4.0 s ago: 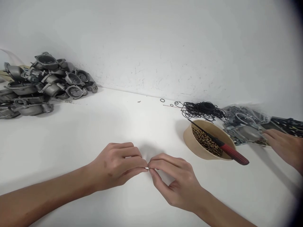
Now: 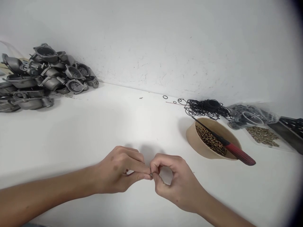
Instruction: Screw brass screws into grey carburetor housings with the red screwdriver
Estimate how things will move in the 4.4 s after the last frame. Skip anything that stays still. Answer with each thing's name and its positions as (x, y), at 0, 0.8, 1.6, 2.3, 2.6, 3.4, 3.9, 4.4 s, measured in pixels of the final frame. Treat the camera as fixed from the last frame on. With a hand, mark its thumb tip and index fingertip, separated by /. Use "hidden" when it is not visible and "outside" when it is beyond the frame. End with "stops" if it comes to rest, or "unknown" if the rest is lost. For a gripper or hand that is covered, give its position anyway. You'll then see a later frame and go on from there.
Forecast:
small screw with washer: (151, 175) (150, 170) (149, 161) (147, 166) hidden hidden hidden hidden
left hand: (151, 175)/(147, 181) (141, 163)/(146, 175) (146, 160)/(149, 162) (146, 163)/(141, 165) (147, 165)/(135, 160) (140, 168)/(120, 168) (141, 169)/(122, 172) (134, 144)/(119, 152)
right hand: (157, 175)/(156, 180) (154, 170)/(152, 177) (159, 157)/(157, 164) (148, 165)/(151, 173) (154, 183)/(155, 190) (156, 149)/(165, 154) (154, 133)/(151, 136) (180, 131)/(166, 127)

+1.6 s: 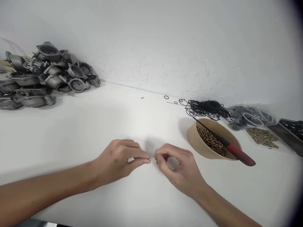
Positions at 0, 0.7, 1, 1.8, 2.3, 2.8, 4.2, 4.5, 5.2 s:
grey carburetor bowl cover: (77, 85) (77, 85) (77, 85) (77, 85) (77, 85) (77, 85) (77, 85) (75, 87) (147, 127)
left hand: (147, 159)/(150, 161) (148, 162)/(142, 164) (149, 164)/(136, 158) (141, 166)/(121, 167) (142, 168)/(124, 170) (135, 143)/(121, 151) outside/(1, 115) outside (70, 147)/(86, 137)
right hand: (160, 156)/(158, 163) (149, 164)/(152, 172) (155, 181)/(156, 188) (156, 148)/(166, 154) (155, 133)/(152, 135) (181, 131)/(167, 127) (152, 151)/(146, 153) (151, 152)/(146, 153) (166, 138)/(163, 121)

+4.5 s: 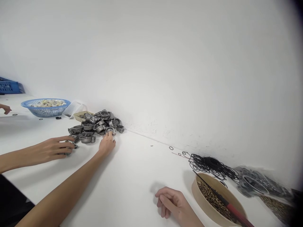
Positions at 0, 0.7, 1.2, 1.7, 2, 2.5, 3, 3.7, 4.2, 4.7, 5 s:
grey carburetor bowl cover: (110, 131) (157, 174) (161, 185) (165, 179) (169, 180) (172, 196) (164, 199) stops
grey carburetor housing: hidden (80, 154) (80, 154) (86, 149) (123, 159) (160, 197) (158, 198) (158, 199) stops
left hand: (67, 145)/(77, 144) (122, 170)/(123, 168) (152, 188)/(154, 168) (92, 151)/(88, 143) (127, 166)/(128, 155) (161, 216)/(165, 184) (161, 220)/(160, 172) (160, 217)/(161, 171) (156, 217)/(161, 172) (157, 217)/(162, 174) (157, 218)/(162, 176)
right hand: (160, 194)/(155, 199) (170, 181)/(169, 169) (165, 188)/(163, 180) (174, 180)/(167, 174) (176, 179)/(170, 175) (173, 186)/(171, 177) (177, 187)/(173, 179) (195, 194)/(201, 194) (203, 198)/(211, 204) (200, 196)/(201, 195) (207, 199)/(207, 196)

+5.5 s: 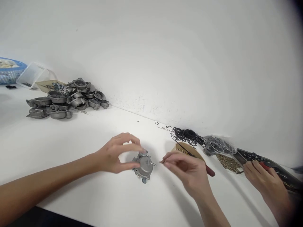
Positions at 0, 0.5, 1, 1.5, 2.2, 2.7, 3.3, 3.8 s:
brass screw: (161, 163) (145, 186) (148, 187) hidden hidden (137, 166) (138, 162) (139, 165)
brass screw: hidden hidden (151, 172) (162, 153) (152, 161) (152, 162) (153, 168) (152, 168)
left hand: (139, 166)/(146, 153) (145, 191)/(144, 188) (144, 186)/(146, 187) outside/(159, 223) (151, 207)/(142, 215) (132, 164)/(138, 167) (132, 161)/(138, 163) (131, 162)/(139, 166)
right hand: (164, 164)/(165, 162) (150, 182)/(146, 189) (158, 173)/(152, 177) (164, 154)/(163, 154) (154, 162)/(154, 160) (154, 162)/(152, 162) (155, 169)/(156, 170) (154, 170)/(153, 173)

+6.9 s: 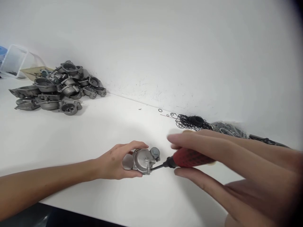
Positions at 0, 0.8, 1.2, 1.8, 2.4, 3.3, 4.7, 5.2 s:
red-handled screwdriver: hidden (171, 154) (169, 155) (170, 154) (171, 151) (171, 149) (170, 149) (169, 145)
grey carburetor bowl cover: (144, 160) (142, 163) (140, 162) (140, 161) (140, 160) (140, 161) stops
left hand: (141, 177)/(148, 148) (137, 176)/(148, 156) (137, 180)/(146, 154) (138, 182)/(144, 154) (137, 179)/(145, 153) (137, 178)/(144, 154) (132, 172)/(147, 159) (136, 176)/(148, 160)

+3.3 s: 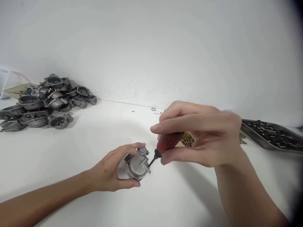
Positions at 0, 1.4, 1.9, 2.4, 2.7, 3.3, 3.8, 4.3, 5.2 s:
red-handled screwdriver: (162, 148) (167, 147) (164, 143) (161, 144) (173, 131) (165, 145) stops
grey carburetor bowl cover: (138, 165) (137, 168) (137, 168) (138, 167) (139, 165) (135, 149) (134, 149) (133, 148) (132, 146)
grey carburetor housing: (133, 166) (133, 169) (133, 168) (134, 167) (133, 165) (127, 152) (126, 152) (126, 151) (124, 149)
left hand: (138, 184)/(140, 157) (132, 179)/(145, 162) (136, 182)/(145, 163) (141, 183)/(146, 162) (140, 191)/(141, 144) (133, 163)/(133, 137) (133, 162)/(133, 137) (133, 161)/(132, 136) (133, 158)/(131, 135)
right hand: (163, 156)/(155, 133) (165, 151)/(150, 139) (163, 148)/(150, 131) (158, 157)/(155, 132) (178, 137)/(189, 109) (168, 140)/(167, 136) (169, 142)/(171, 141) stops

